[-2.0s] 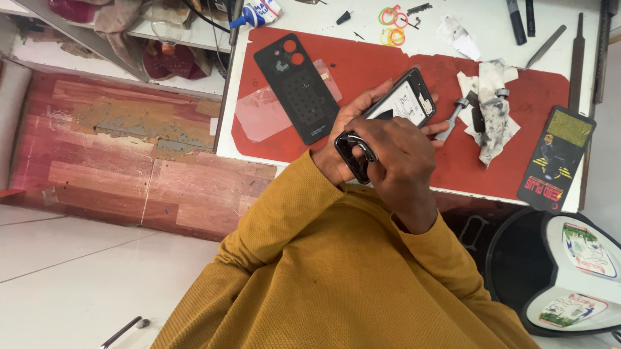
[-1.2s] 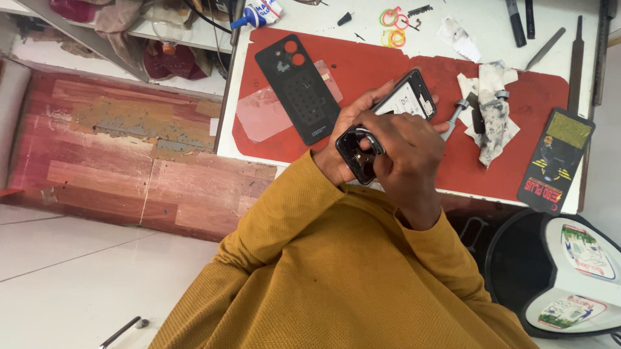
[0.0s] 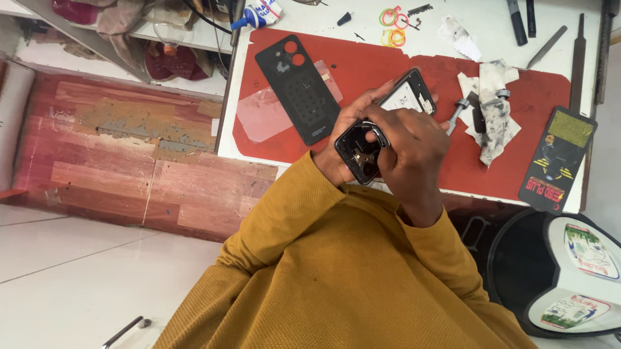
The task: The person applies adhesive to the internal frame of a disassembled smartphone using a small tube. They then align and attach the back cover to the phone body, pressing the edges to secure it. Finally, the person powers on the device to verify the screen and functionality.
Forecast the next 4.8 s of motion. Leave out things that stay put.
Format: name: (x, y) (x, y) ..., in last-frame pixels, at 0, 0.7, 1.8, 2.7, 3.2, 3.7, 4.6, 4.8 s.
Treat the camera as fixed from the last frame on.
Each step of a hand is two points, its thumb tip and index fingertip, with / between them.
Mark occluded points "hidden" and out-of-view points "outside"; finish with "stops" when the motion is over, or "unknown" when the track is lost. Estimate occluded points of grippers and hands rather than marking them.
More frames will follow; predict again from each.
rolled-up black adhesive tube: (377, 132) (387, 120) (396, 108) (403, 102) (410, 97) (412, 95) (415, 102) (427, 94)
left hand: (377, 98)/(396, 91) (377, 91)/(392, 94) (373, 89)/(390, 95) (376, 87)/(394, 94) (379, 86)/(397, 95) (378, 88)/(396, 97) (382, 88)/(400, 98) (384, 90)/(401, 102)
right hand: (393, 135)/(374, 110) (402, 125)/(381, 101) (412, 112)/(392, 91) (417, 103)/(398, 85) (425, 104)/(408, 82) (428, 107)/(408, 82) (432, 110)/(415, 83) (440, 107)/(425, 81)

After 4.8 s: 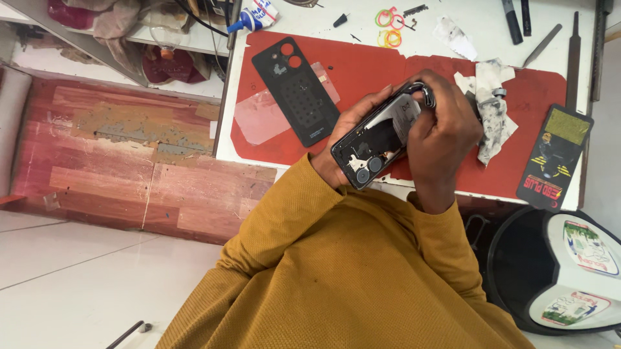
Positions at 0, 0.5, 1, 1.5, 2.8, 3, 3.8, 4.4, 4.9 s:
black smartphone with open back: (382, 130) (382, 131) (384, 132) (385, 131) (385, 135) (386, 135) (389, 136) (396, 101) (393, 109)
rolled-up black adhesive tube: (425, 92) (433, 90) (441, 90) (446, 86) (457, 84) (459, 87) (470, 91) (512, 87) (446, 76)
left hand: (382, 88)/(399, 100) (383, 88)/(405, 100) (385, 92)/(409, 100) (382, 92)/(408, 99) (387, 94)/(416, 94) (388, 92)/(417, 96) (391, 98)/(418, 92) (352, 64)/(370, 21) (346, 71)/(390, 47)
right hand: (439, 105)/(423, 79) (444, 101)/(430, 76) (451, 98)/(436, 75) (448, 88)/(441, 69) (463, 88)/(457, 68) (466, 91)/(459, 70) (472, 84)/(467, 72) (505, 84)/(493, 69) (432, 69)/(428, 54)

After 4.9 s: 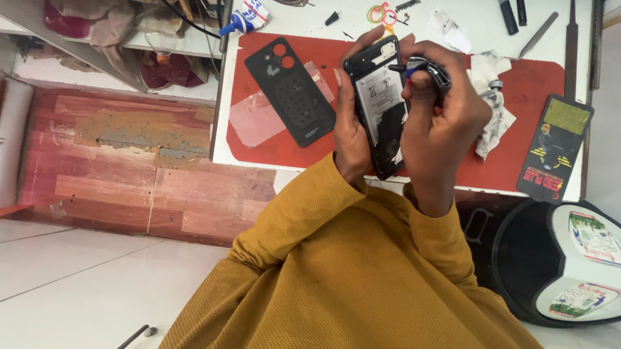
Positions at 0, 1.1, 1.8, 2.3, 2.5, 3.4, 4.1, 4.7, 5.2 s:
black smartphone with open back: (380, 107) (384, 119) (380, 122) (379, 122) (381, 121) (382, 120) (382, 119) (386, 120) (387, 121)
rolled-up black adhesive tube: (430, 72) (410, 73) (402, 79) (406, 74) (409, 71) (414, 70) (417, 66) (423, 65) (427, 64)
left hand: (332, 71)/(375, 45) (348, 84)/(388, 58) (346, 88)/(385, 63) (345, 88)/(386, 66) (345, 87)/(386, 69) (343, 86)/(388, 53) (343, 87)/(384, 59) (346, 88)/(385, 59) (345, 90)/(389, 63)
right hand: (415, 66)/(412, 51) (412, 64)/(405, 50) (413, 75)/(403, 57) (422, 77)/(408, 51) (422, 75)/(410, 50) (422, 65)/(412, 49) (426, 66)/(417, 47) (431, 60)/(424, 42) (429, 57)/(426, 44)

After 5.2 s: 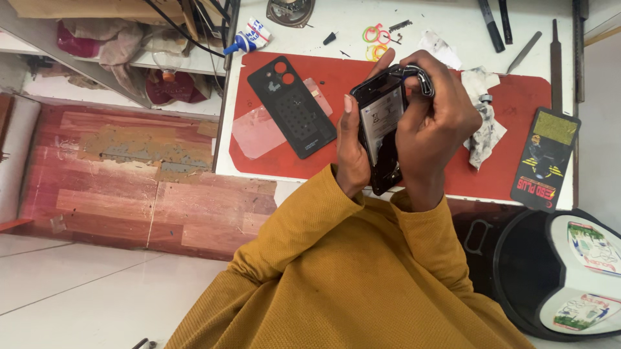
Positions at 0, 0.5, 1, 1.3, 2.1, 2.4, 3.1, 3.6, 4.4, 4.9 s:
rolled-up black adhesive tube: (418, 77) (420, 79) (423, 76) (428, 76) (426, 78) (425, 79) (429, 77) (433, 83) (429, 92) (428, 90)
left hand: (342, 102)/(383, 76) (350, 111)/(375, 82) (344, 102)/(383, 78) (342, 99)/(389, 68) (343, 100)/(390, 63) (340, 100)/(388, 66) (344, 102)/(387, 75) (345, 101)/(387, 74) (342, 102)/(390, 69) (340, 100)/(388, 67)
right hand: (420, 71)/(416, 59) (421, 73)/(417, 59) (426, 71)/(419, 56) (433, 72)/(429, 53) (429, 68)/(428, 55) (427, 67)/(426, 55) (431, 71)/(431, 55) (435, 74)/(432, 60) (435, 82)/(427, 72) (434, 86)/(429, 70)

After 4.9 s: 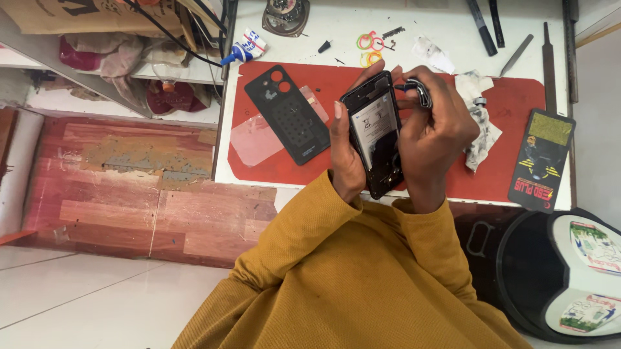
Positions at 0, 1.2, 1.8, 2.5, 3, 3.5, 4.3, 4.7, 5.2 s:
black smartphone with open back: (376, 134) (375, 132) (367, 123) (399, 141) (374, 133) stops
rolled-up black adhesive tube: (419, 90) (419, 99) (492, 118) (533, 86) (381, 128) stops
left hand: (332, 104)/(379, 69) (331, 102)/(377, 67) (304, 105)/(332, 62) (381, 97)/(430, 76) (355, 87)/(396, 70) (359, 87)/(401, 68) (367, 91)/(404, 73) stops
right hand: (425, 86)/(418, 70) (420, 87)/(415, 77) (494, 117)/(478, 99) (518, 91)/(513, 76) (378, 123)/(371, 109) (385, 127)/(370, 110) (389, 127)/(371, 110) (385, 128)/(371, 111) (384, 122)/(373, 109)

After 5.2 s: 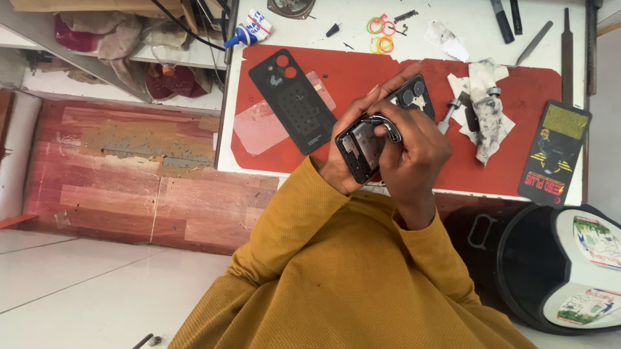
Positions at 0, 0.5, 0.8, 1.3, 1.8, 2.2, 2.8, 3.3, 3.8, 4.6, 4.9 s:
rolled-up black adhesive tube: (386, 126) (396, 120) (396, 121) (402, 117) (408, 111) (408, 112) (417, 105) (422, 98) stops
right hand: (393, 118)/(383, 104) (405, 117)/(391, 99) (403, 113)/(391, 98) (410, 113)/(397, 97) (412, 110)/(400, 95) (418, 107)/(405, 88) (425, 105)/(414, 86) (431, 105)/(420, 81) (435, 106)/(421, 80) (435, 98)/(430, 78) (436, 101)/(429, 78)

